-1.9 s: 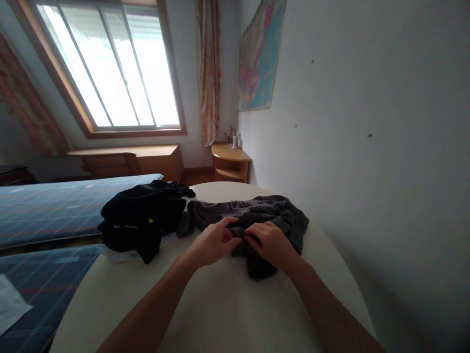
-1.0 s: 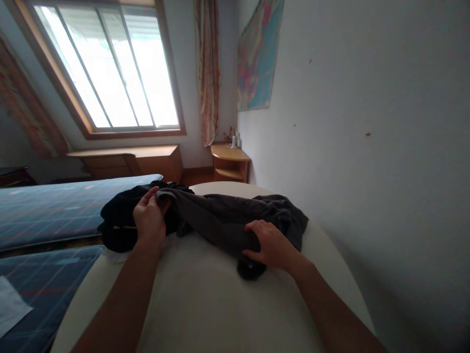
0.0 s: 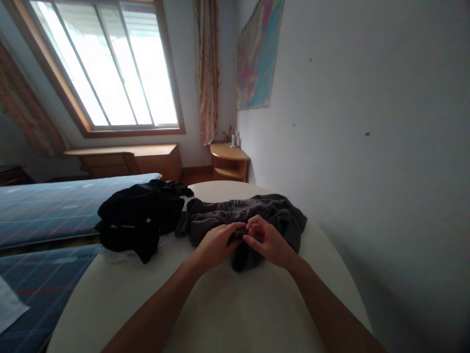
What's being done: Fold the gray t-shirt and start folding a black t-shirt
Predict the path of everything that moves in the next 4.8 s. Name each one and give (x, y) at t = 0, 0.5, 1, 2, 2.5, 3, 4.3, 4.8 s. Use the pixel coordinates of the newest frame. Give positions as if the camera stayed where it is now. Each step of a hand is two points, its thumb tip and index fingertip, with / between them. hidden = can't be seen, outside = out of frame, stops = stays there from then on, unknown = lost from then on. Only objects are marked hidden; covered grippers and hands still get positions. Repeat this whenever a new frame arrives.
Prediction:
gray printed t-shirt: (248, 221) (247, 223) (246, 222) (245, 220) (245, 219) (247, 220) (247, 225) (246, 244)
left hand: (237, 241)/(247, 226) (212, 217)/(213, 215) (241, 247)/(243, 220) (239, 235)/(241, 220) (239, 230)/(238, 231) (238, 234)/(239, 228) (211, 243)/(218, 234) (192, 287)/(195, 289)
right hand: (245, 238)/(249, 232) (245, 251)/(243, 246) (255, 221)/(254, 218) (247, 228)/(246, 227) (248, 232)/(247, 224) (270, 210)/(267, 209) (306, 198)/(300, 198) (304, 223)/(299, 230)

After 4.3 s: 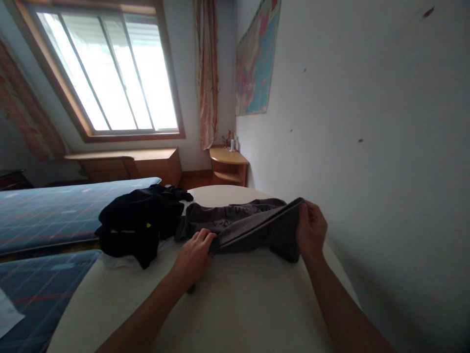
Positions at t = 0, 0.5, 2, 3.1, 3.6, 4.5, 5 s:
gray printed t-shirt: (246, 229) (245, 248) (242, 283) (232, 263) (238, 269) stops
left hand: (210, 248)/(217, 239) (191, 293)/(194, 295) (202, 232)/(205, 225) (210, 208)/(207, 192) (214, 235)/(211, 224) (222, 239)/(222, 228) (222, 239)/(223, 228)
right hand: (302, 202)/(297, 202) (300, 228)/(296, 235) (275, 223)/(272, 223) (263, 207)/(263, 195) (265, 217)/(269, 211) (284, 220)/(275, 209) (275, 221)/(280, 221)

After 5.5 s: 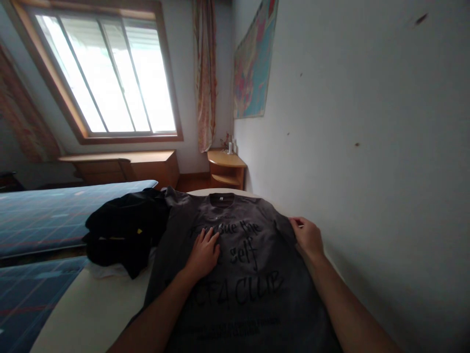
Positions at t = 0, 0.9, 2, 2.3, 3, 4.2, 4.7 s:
left hand: (217, 246)/(219, 234) (224, 249)/(222, 234) (224, 249)/(223, 233) (225, 245)/(223, 230) (226, 243)/(224, 229) (225, 245)/(227, 231) (265, 300)/(268, 267)
right hand: (290, 218)/(289, 222) (277, 223)/(280, 221) (262, 199)/(259, 200) (255, 200)/(255, 196) (233, 201)/(237, 198) (254, 222)/(258, 214) (254, 217)/(256, 209)

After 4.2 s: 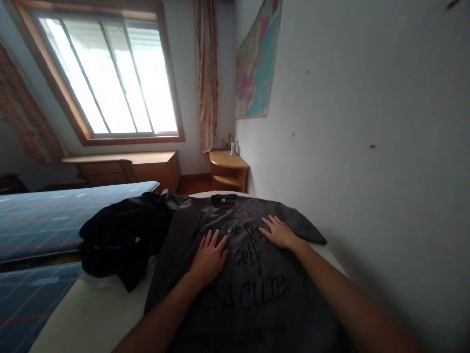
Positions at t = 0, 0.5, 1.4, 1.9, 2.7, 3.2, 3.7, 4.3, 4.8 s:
left hand: (229, 254)/(230, 239) (274, 321)/(276, 282) outside outside outside/(300, 326) outside/(288, 320) (230, 248)/(229, 233) (216, 240)/(216, 229) (219, 244)/(218, 232)
right hand: (259, 228)/(262, 219) (258, 223)/(260, 214) (268, 224)/(265, 219) (289, 251)/(285, 238) (280, 242)/(282, 233) (285, 227)/(288, 225) (288, 225)/(289, 224) (292, 225)/(289, 221) (289, 223)/(292, 218)

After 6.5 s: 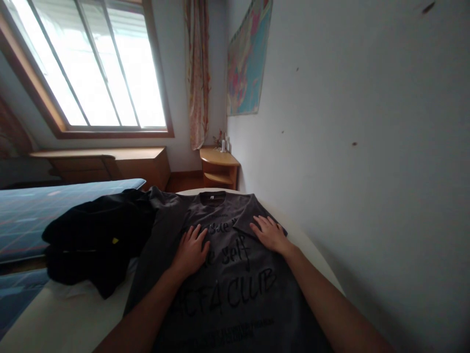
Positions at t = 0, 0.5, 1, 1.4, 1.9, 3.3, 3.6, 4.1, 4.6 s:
right hand: (251, 223)/(254, 216) (256, 199)/(251, 196) (259, 191)/(257, 193) (258, 197)/(262, 199) (254, 200)/(260, 193) (240, 213)/(242, 210) (249, 217)/(258, 208) (240, 221)/(248, 211) (243, 219)/(243, 220)

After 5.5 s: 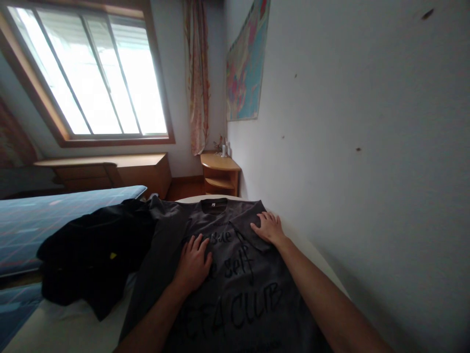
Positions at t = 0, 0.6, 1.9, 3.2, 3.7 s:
gray printed t-shirt: (223, 293) (223, 293) (223, 292) (216, 300) (216, 298)
right hand: (252, 223)/(257, 215) (244, 213)/(255, 205) (285, 244)/(288, 250) (252, 251)/(240, 237) (255, 276)/(254, 266)

